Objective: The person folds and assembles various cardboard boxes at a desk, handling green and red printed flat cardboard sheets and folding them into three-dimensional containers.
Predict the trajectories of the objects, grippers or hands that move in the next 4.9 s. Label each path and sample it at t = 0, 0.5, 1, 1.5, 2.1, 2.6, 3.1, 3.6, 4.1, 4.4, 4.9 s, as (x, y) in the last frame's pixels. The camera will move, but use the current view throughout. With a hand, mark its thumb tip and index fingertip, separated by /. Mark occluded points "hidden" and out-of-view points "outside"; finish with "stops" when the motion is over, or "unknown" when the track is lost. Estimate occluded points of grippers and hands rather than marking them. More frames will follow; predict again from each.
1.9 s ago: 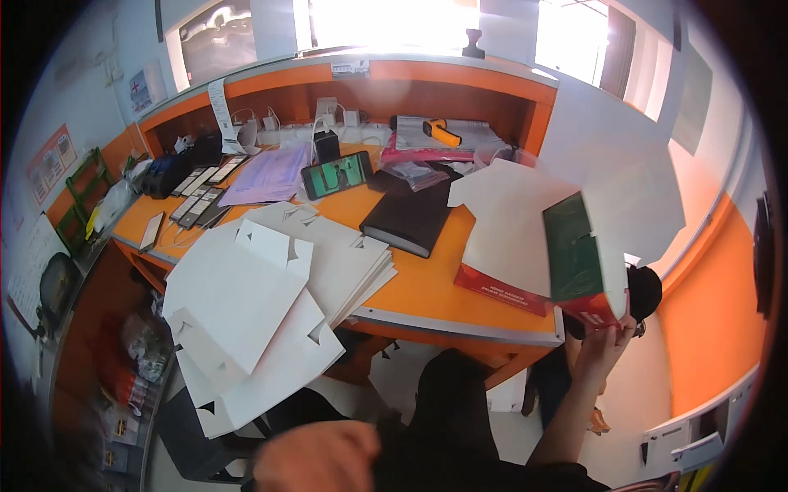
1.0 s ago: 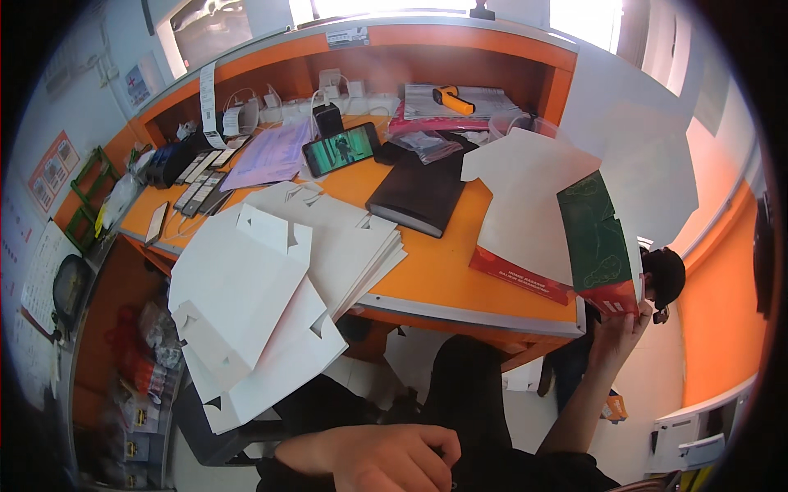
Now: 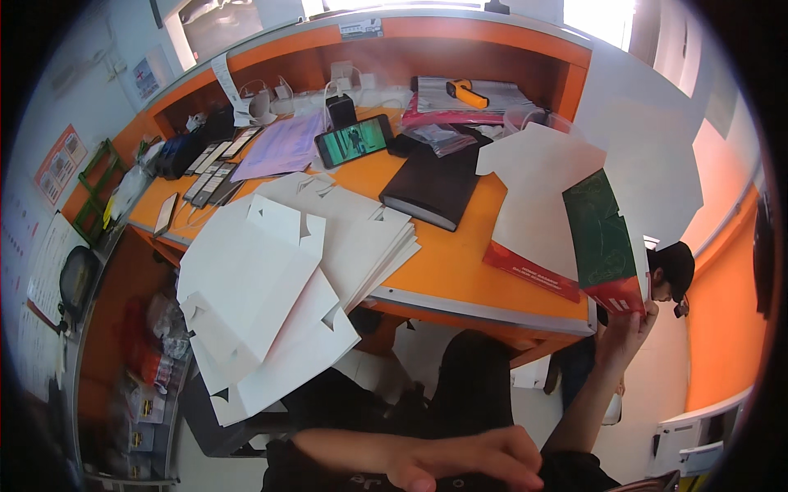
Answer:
green and red cardboard box: (618, 229) (629, 232) (644, 225) (595, 209) (591, 192) (624, 199) (596, 203) (588, 210) (575, 215) (575, 216) (572, 227)
left hand: outside (353, 478)/outside (475, 426)/(525, 392) (502, 262)/(497, 241) (507, 268)/(506, 252) (510, 280)/(513, 231) (515, 285)/(510, 245) (514, 287)/(510, 245) (515, 286)/(506, 229) (516, 287)/(508, 217) (513, 281)/(508, 222)
right hand: (638, 315)/(639, 305) (644, 320)/(649, 304) (653, 320)/(658, 308) (620, 281)/(636, 282) (612, 275)/(633, 273) (639, 278)/(659, 277) (629, 276)/(650, 270) (623, 279)/(643, 268) (613, 284)/(630, 269) (606, 290)/(626, 269) (602, 295)/(642, 273)

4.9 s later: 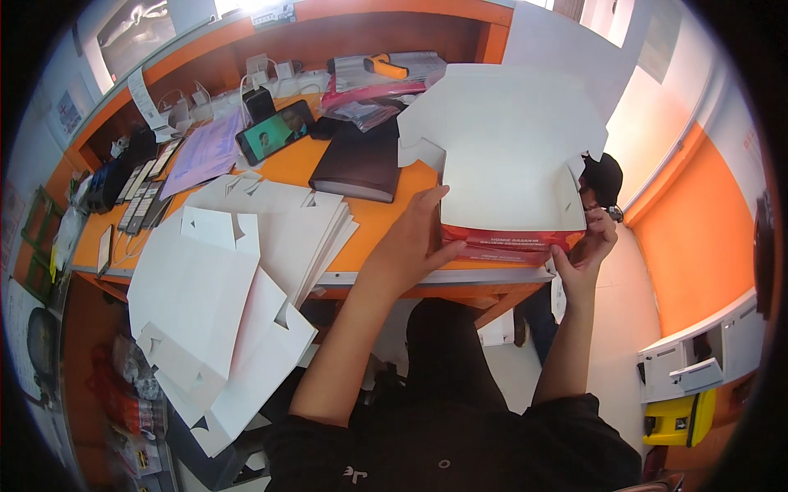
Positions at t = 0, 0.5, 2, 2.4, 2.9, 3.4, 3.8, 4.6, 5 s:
green and red cardboard box: (511, 182) (508, 178) (500, 177) (498, 181) (494, 175) (492, 179) (490, 177) (487, 193) (514, 220)
green and red cardboard box: (496, 253) (496, 253) (508, 246) (500, 249) (501, 249) (512, 248) (509, 250) (517, 265) (581, 261)
left hand: (459, 245)/(443, 188) (451, 238)/(438, 192) (444, 237)/(433, 207) (444, 235)/(433, 201) (443, 233)/(432, 205) (429, 231)/(422, 200) (425, 227)/(399, 178) (464, 266)/(465, 250) (493, 301)/(496, 294)
right hand: (553, 243)/(591, 216) (541, 252)/(568, 237) (558, 248)/(564, 227) (553, 246)/(559, 240) (540, 251)/(549, 238) (539, 249)/(546, 244) (529, 263)/(538, 254) (510, 287)/(549, 222) (549, 317)/(598, 234)

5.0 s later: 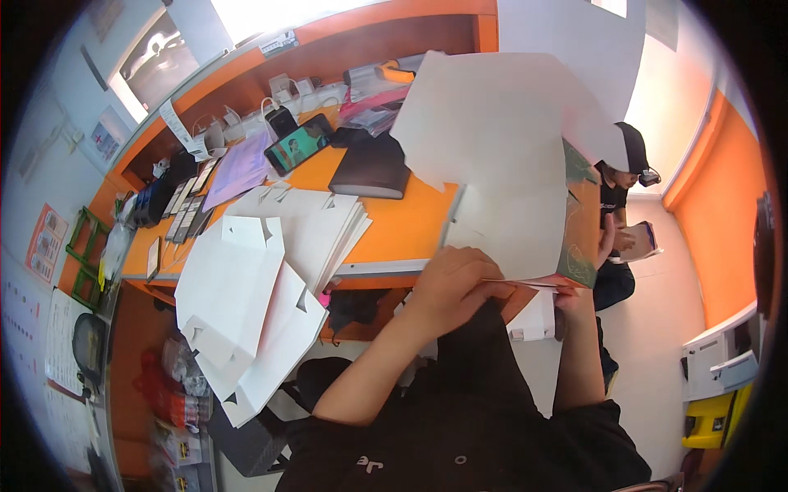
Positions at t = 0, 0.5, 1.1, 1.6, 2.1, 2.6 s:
green and red cardboard box: (511, 203) (509, 220) (485, 247) (493, 246) (489, 232) (513, 240)
green and red cardboard box: (560, 234) (538, 237) (498, 271) (506, 268) (502, 256) (531, 262)
left hand: (495, 285)/(497, 277) (490, 328)/(467, 246) (487, 369)/(463, 277) (499, 371)/(475, 238) (477, 384)/(461, 266) (512, 366)/(510, 261)
right hand: (553, 300)/(608, 212) (562, 314)/(591, 214) (552, 326)/(557, 247) (542, 329)/(569, 244) (616, 248)/(580, 208) (574, 367)/(619, 212)

